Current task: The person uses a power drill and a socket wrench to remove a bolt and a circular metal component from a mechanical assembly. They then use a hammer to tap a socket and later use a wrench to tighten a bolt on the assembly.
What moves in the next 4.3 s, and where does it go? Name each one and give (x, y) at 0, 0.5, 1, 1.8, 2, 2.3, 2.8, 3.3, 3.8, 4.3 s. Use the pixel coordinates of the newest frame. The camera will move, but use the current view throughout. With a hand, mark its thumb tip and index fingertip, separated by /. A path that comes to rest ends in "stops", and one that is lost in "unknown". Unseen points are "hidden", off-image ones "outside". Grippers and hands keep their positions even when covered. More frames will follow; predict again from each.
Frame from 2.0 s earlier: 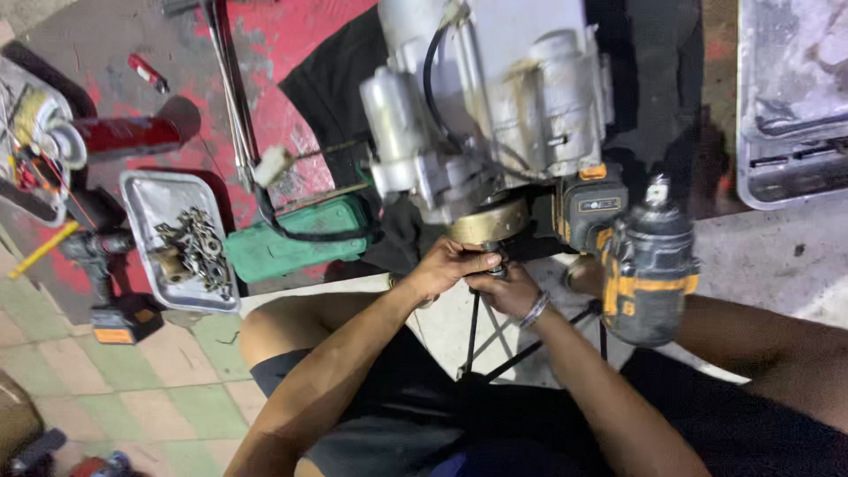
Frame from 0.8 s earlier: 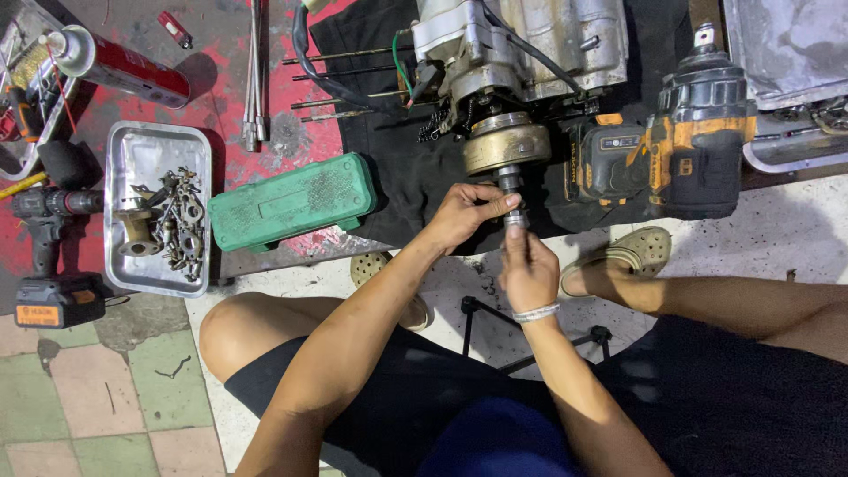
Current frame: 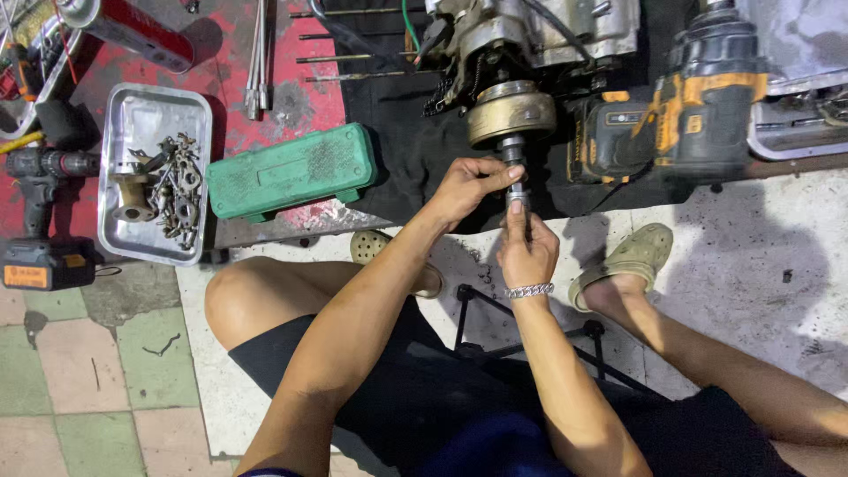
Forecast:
silver socket: (518, 199) (514, 238) (536, 241) (545, 246) (542, 246) (545, 238) (531, 230) (516, 206) (517, 202) (503, 221)
left hand: (515, 173)/(516, 183) (517, 239)/(521, 228) (547, 265)/(545, 208) (510, 230)/(494, 210) (524, 204)/(500, 196) (478, 198)/(460, 203) (506, 181)/(516, 191) (508, 181)/(516, 192) (506, 184)/(514, 200) (513, 197)/(520, 208)
right hand: (515, 202)/(503, 229) (498, 245)/(505, 247) (523, 258)/(534, 225) (530, 257)/(526, 256) (527, 258)/(524, 255) (548, 246)/(526, 266) (554, 228)/(528, 260) (530, 208)/(502, 228) (517, 212)/(504, 227) (530, 220)/(544, 233)

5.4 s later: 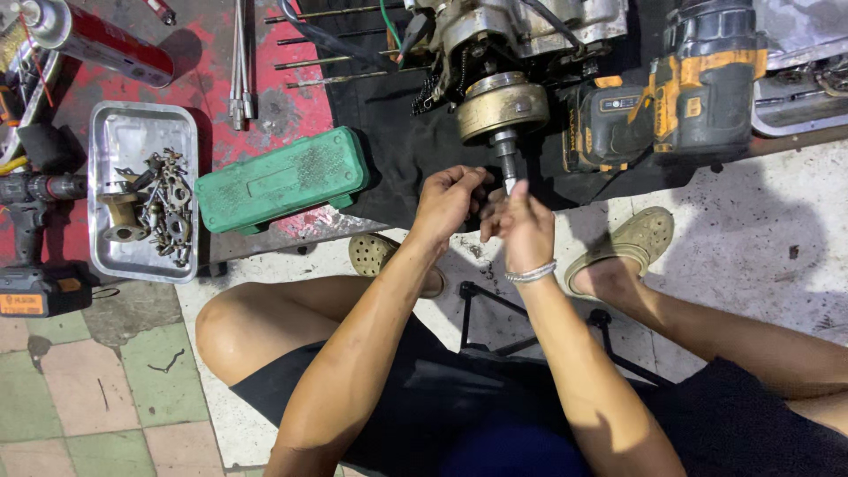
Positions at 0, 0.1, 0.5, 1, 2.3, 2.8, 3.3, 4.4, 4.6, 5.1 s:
black and orange impact wrench: (689, 95) (689, 95) (689, 95) (689, 95) (565, 297) (552, 265) (552, 259) stops
silver socket: hidden hidden hidden (471, 182) (511, 225) (514, 196) (513, 190) stops
left hand: (479, 170)/(490, 179) (479, 168)/(489, 178) (480, 167)/(490, 179) (482, 174)/(490, 177) (481, 152)/(482, 171) (479, 121)/(498, 123) (493, 114)/(508, 124) (503, 115)/(507, 114) stops
right hand: (520, 182)/(494, 198) (530, 181)/(494, 199) (501, 182)/(496, 196) (604, 160)/(694, 148) (537, 301)/(556, 267) (530, 263)/(551, 237) (535, 255)/(550, 230) (547, 259)/(552, 225) (543, 253)/(548, 229) (535, 254)/(546, 233)

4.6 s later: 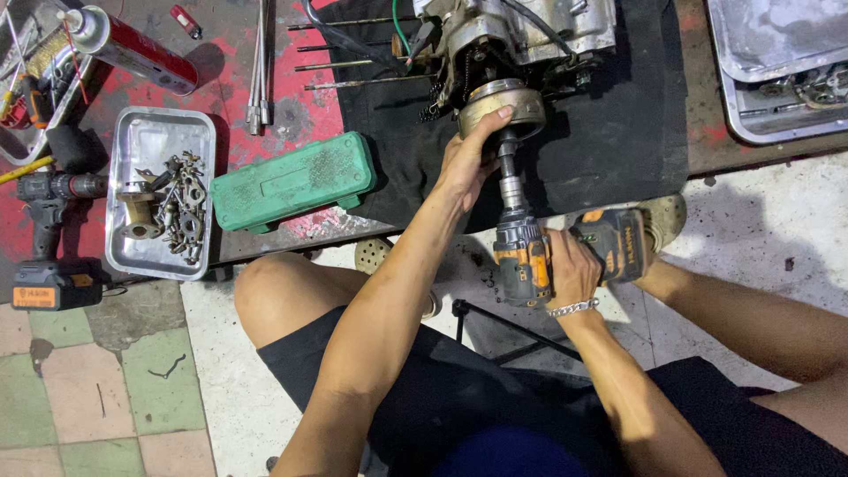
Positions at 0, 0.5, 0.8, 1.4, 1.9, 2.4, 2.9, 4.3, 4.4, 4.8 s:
black and orange impact wrench: (546, 254) (546, 254) (546, 255) (545, 254) (544, 254) (543, 255) (533, 259) (526, 265) stops
left hand: (503, 117)/(503, 123) (502, 117)/(503, 120) (501, 117)/(507, 120) (505, 116)/(506, 121) (508, 119)/(508, 122) (503, 119)/(506, 124) (523, 180)/(522, 194) stops
right hand: (541, 252)/(546, 228) (533, 253)/(544, 232) (536, 253)/(545, 230) (535, 251)/(545, 230) (532, 258)/(543, 229) (527, 256)/(543, 228) (526, 252)/(539, 230) (502, 267)/(512, 252) stops

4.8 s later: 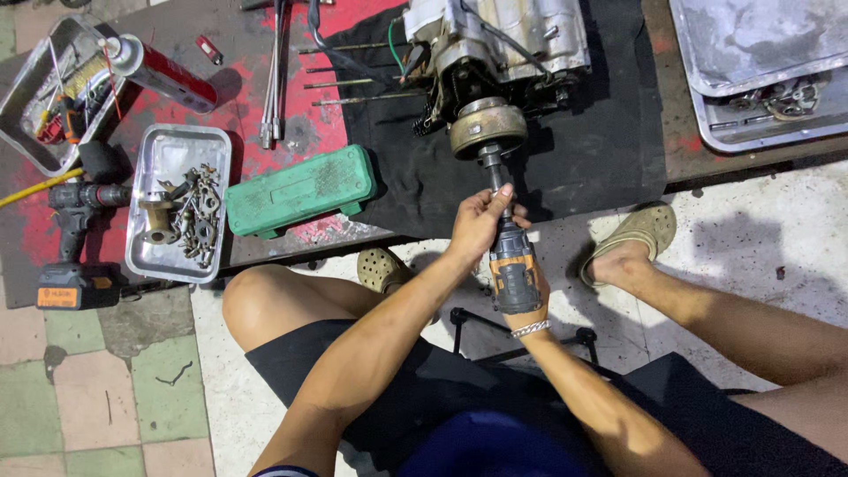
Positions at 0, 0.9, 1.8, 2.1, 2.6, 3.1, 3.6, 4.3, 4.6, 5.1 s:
black and orange impact wrench: (514, 268) (580, 276) (580, 269) stops
left hand: (508, 187)/(514, 200) (517, 187)/(506, 204) (480, 129)/(490, 137) (484, 131)/(493, 140) (478, 131)/(489, 139) (496, 155)/(490, 166) (483, 162)/(502, 167) (490, 164)/(499, 171) (483, 164)/(498, 170) (480, 166)/(501, 168)
right hand: (495, 268)/(506, 256) (560, 275)/(577, 273) (483, 152)/(492, 167) (479, 161)/(481, 172) (484, 158)/(499, 166) (494, 181)/(508, 171) (507, 125)/(503, 139) stops

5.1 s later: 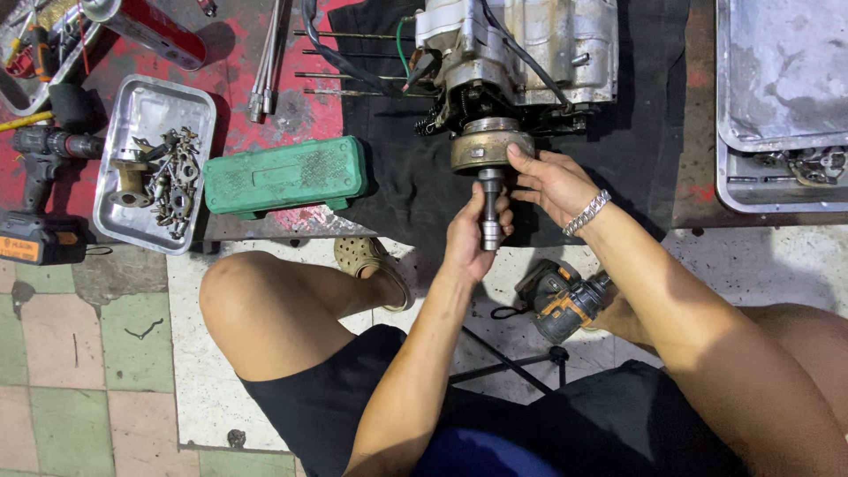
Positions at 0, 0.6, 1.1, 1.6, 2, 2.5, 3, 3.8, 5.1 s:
silver socket: (490, 235) (495, 234) (492, 234) (495, 234) (495, 235) (492, 236) (490, 244) hidden (442, 276)
dark steel flywheel puller bolt: (490, 193) (494, 193) (493, 193) (494, 193) (495, 194) (491, 194) (492, 198) (497, 277) (460, 289)
left hand: (479, 185)/(501, 191) (482, 185)/(498, 190) (486, 185)/(503, 191) (479, 185)/(501, 190) (484, 186)/(498, 194) (477, 185)/(508, 191) (478, 194)/(513, 204) (479, 285)/(471, 273) (392, 278)/(390, 274)
right hand: (514, 150)/(505, 157) (516, 148)/(507, 158) (517, 150)/(508, 158) (516, 149)/(506, 159) (517, 148)/(509, 157) (517, 149)/(506, 158) (515, 151)/(508, 161) (507, 292)/(513, 270) (459, 298)/(472, 290)

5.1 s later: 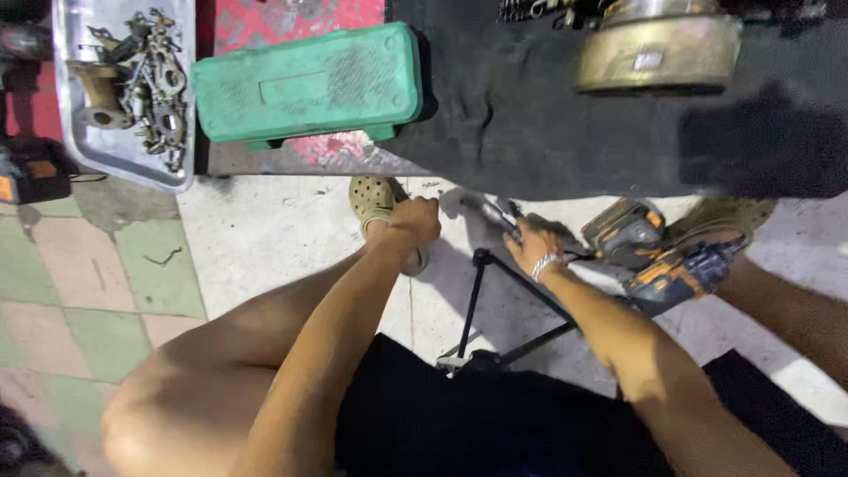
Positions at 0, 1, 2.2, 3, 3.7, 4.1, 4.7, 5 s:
silver socket: (490, 212) (503, 220) hidden (489, 230) (497, 225) (507, 223) (483, 221) (485, 223)
dark steel flywheel puller bolt: (510, 229) (519, 235) (501, 262) (507, 243) (515, 237) (524, 236) (503, 237) (507, 233)
left hand: (434, 217)/(431, 210) (461, 228)/(457, 211) (483, 270)/(482, 262) (441, 238)/(436, 232) (450, 215)/(441, 212) (455, 218)/(446, 211) (453, 222)/(443, 212) (456, 218)/(447, 206)
right hand: (510, 240)/(524, 230) (523, 250)/(533, 243) (510, 267)/(521, 262) (506, 257)/(513, 251) (506, 249)/(517, 241) (521, 250)/(542, 223) (504, 249)/(516, 238) (509, 251)/(517, 245)

